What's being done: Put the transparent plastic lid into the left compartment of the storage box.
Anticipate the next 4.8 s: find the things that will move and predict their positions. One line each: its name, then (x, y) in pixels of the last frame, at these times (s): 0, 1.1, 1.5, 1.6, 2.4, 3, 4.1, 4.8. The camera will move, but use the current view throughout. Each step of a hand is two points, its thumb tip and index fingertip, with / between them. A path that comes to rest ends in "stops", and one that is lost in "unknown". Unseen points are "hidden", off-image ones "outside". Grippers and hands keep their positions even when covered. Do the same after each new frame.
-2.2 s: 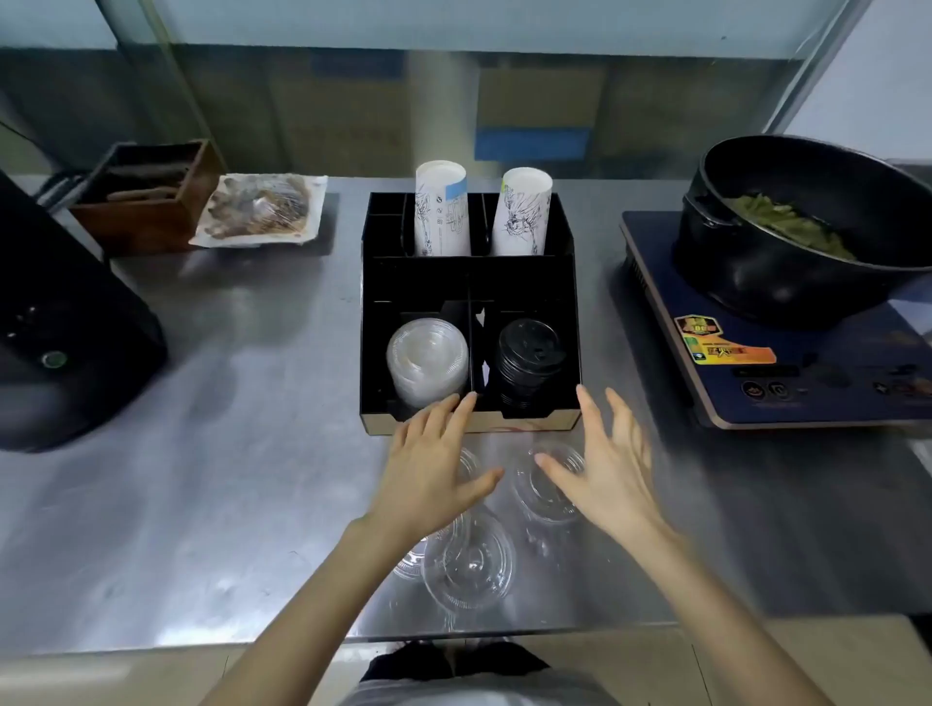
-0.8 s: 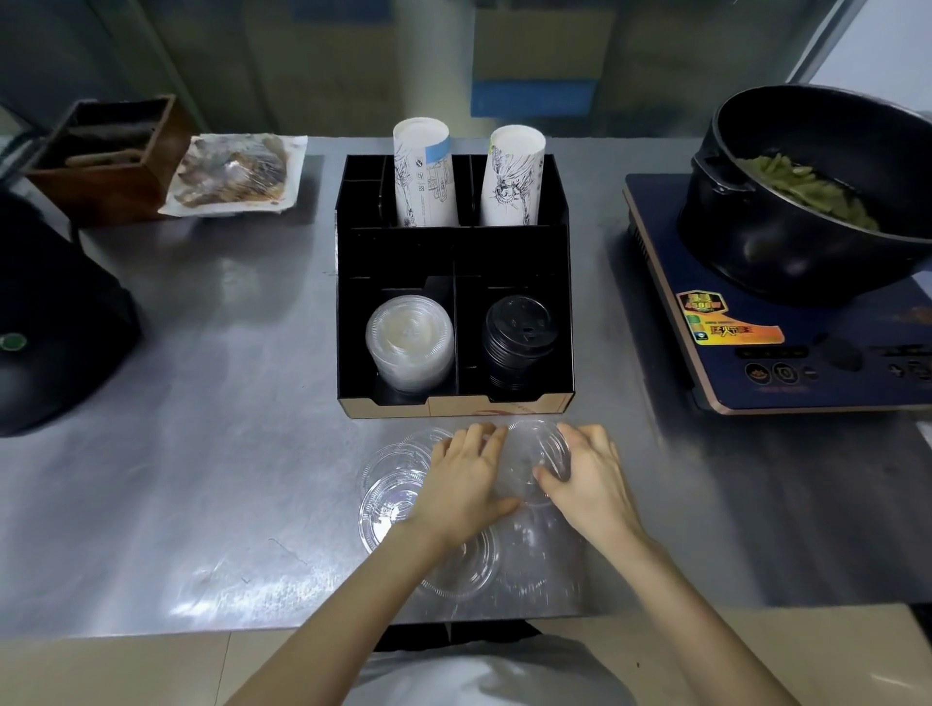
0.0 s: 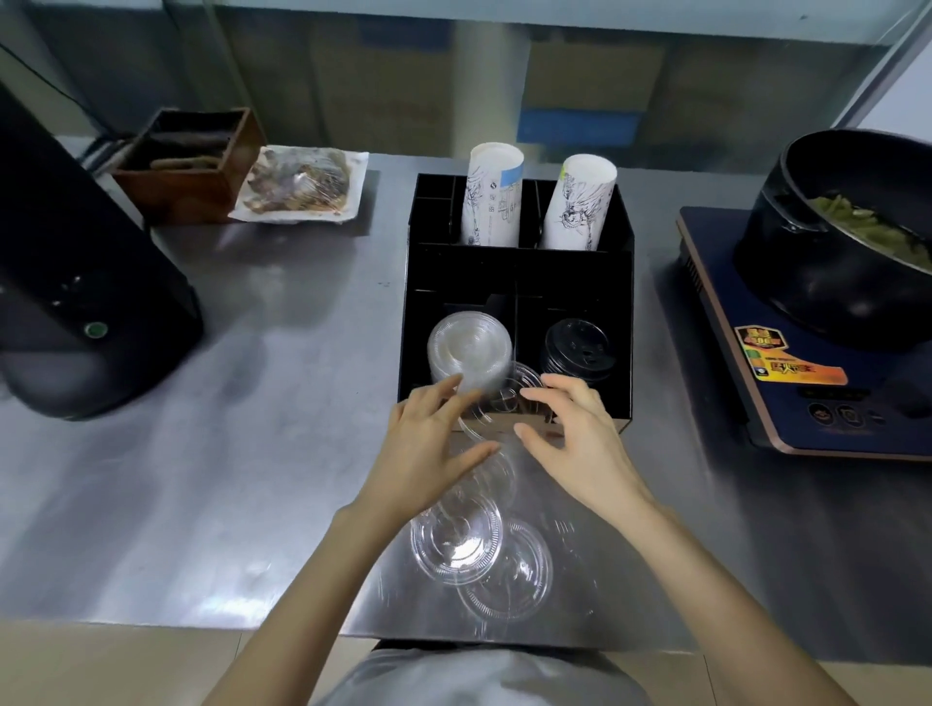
transparent plastic lid: (502, 405) (466, 340) (468, 343) (468, 343) (468, 343) (468, 343) hidden hidden
transparent plastic lid: (457, 536) (457, 536) (457, 536) (457, 536) (462, 522) (468, 427) (469, 336) (466, 339)
left hand: (504, 444)/(481, 388) (455, 381)/(445, 340) (447, 426)/(438, 386) (449, 465)/(435, 416) (469, 570)/(442, 484) (469, 469)/(457, 399) (460, 371)/(459, 345) (441, 408)/(446, 374)
right hand: (516, 420)/(520, 379) (477, 372)/(480, 329) (485, 423)/(484, 387) (482, 456)/(480, 420) (487, 506)/(482, 470) (498, 415)/(492, 383) (499, 353)/(496, 331) (500, 414)/(492, 387)

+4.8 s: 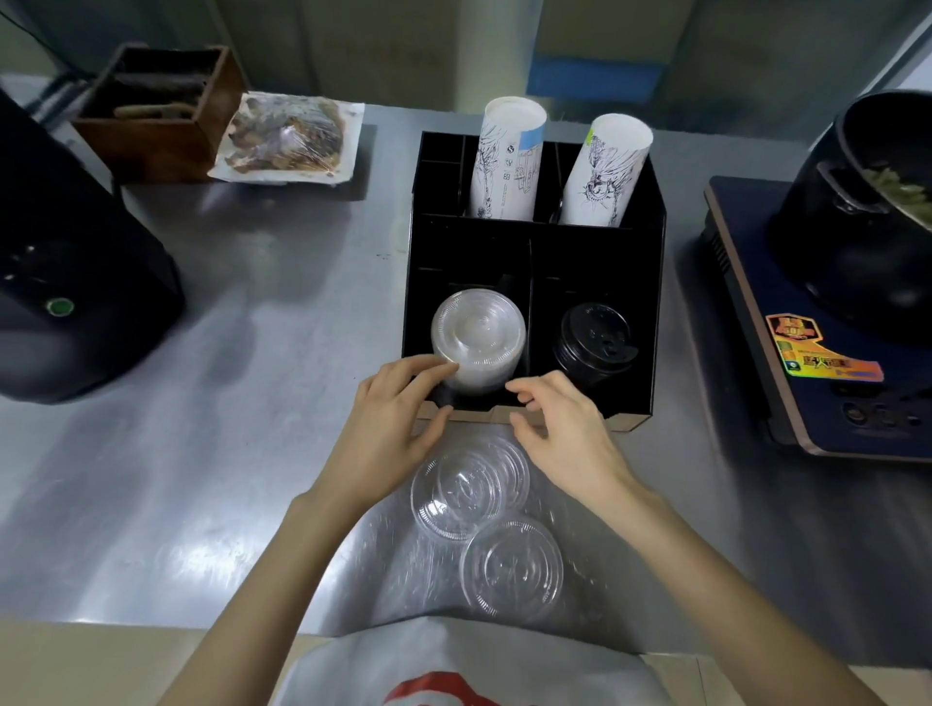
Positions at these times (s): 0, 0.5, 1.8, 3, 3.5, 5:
transparent plastic lid: (454, 495) (459, 494) (476, 393) (476, 321) stops
transparent plastic lid: (488, 475) (488, 475) (488, 475) (488, 475) (488, 475) (482, 449)
left hand: (449, 407)/(454, 366) (443, 495)/(424, 450) (491, 440)/(462, 367) (482, 365)/(455, 320) (471, 371)/(459, 326) (462, 492)/(456, 432)
right hand: (512, 412)/(505, 381) (486, 488)/(489, 451) (518, 383)/(512, 355) (514, 337)/(502, 308) (522, 343)/(510, 314) (505, 491)/(501, 423)

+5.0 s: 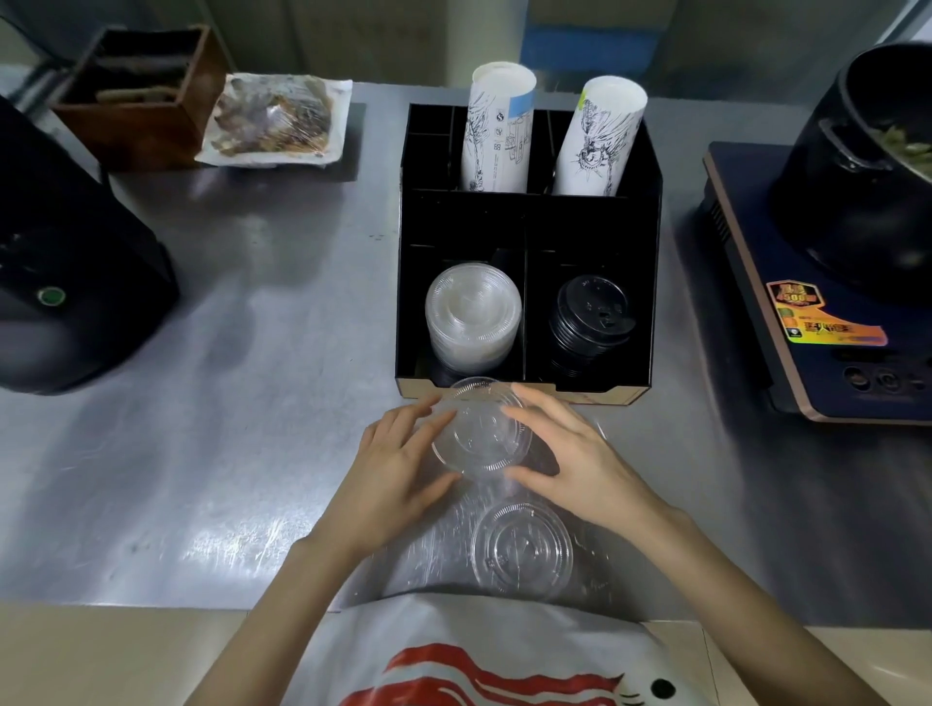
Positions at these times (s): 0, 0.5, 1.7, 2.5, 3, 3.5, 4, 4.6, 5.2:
transparent plastic lid: (479, 425) (482, 369) (472, 304) (474, 301) (474, 301) (474, 301) (474, 301) (474, 301) hidden
transparent plastic lid: (521, 550) (521, 550) (521, 550) (521, 550) (521, 550) (520, 546) (513, 478) (489, 371) (473, 300)
left hand: (460, 469)/(453, 410) (458, 406)/(451, 349) (474, 342)/(443, 298) (471, 420)/(455, 363) (509, 573)/(481, 475) (493, 608)/(488, 495) (493, 521)/(487, 447) (485, 421)/(470, 348) (487, 341)/(461, 288)
right hand: (503, 466)/(498, 399) (507, 402)/(503, 340) (492, 343)/(490, 298) (515, 425)/(514, 357) (521, 554)/(525, 459) (530, 589)/(522, 491) (528, 527)/(520, 437) (507, 413)/(498, 330) (487, 339)/(478, 270)

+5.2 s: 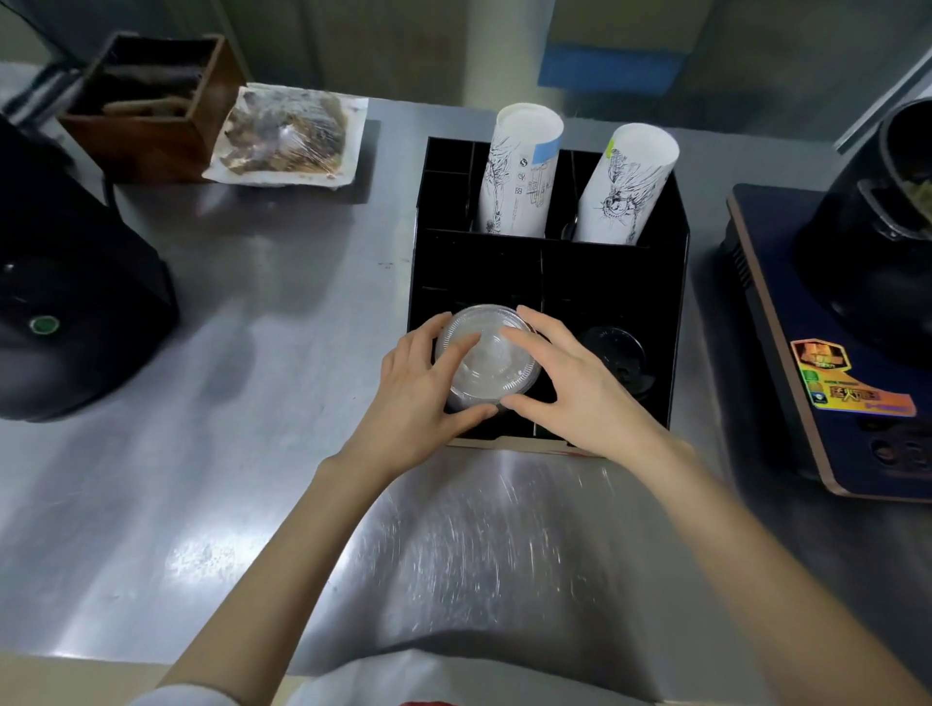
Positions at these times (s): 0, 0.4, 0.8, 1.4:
left hand: (500, 400)/(475, 337) (497, 396)/(468, 337) (489, 398)/(464, 344) (478, 397)/(468, 353)
right hand: (500, 397)/(494, 323) (498, 387)/(499, 316) (509, 392)/(510, 331) (516, 391)/(520, 349)

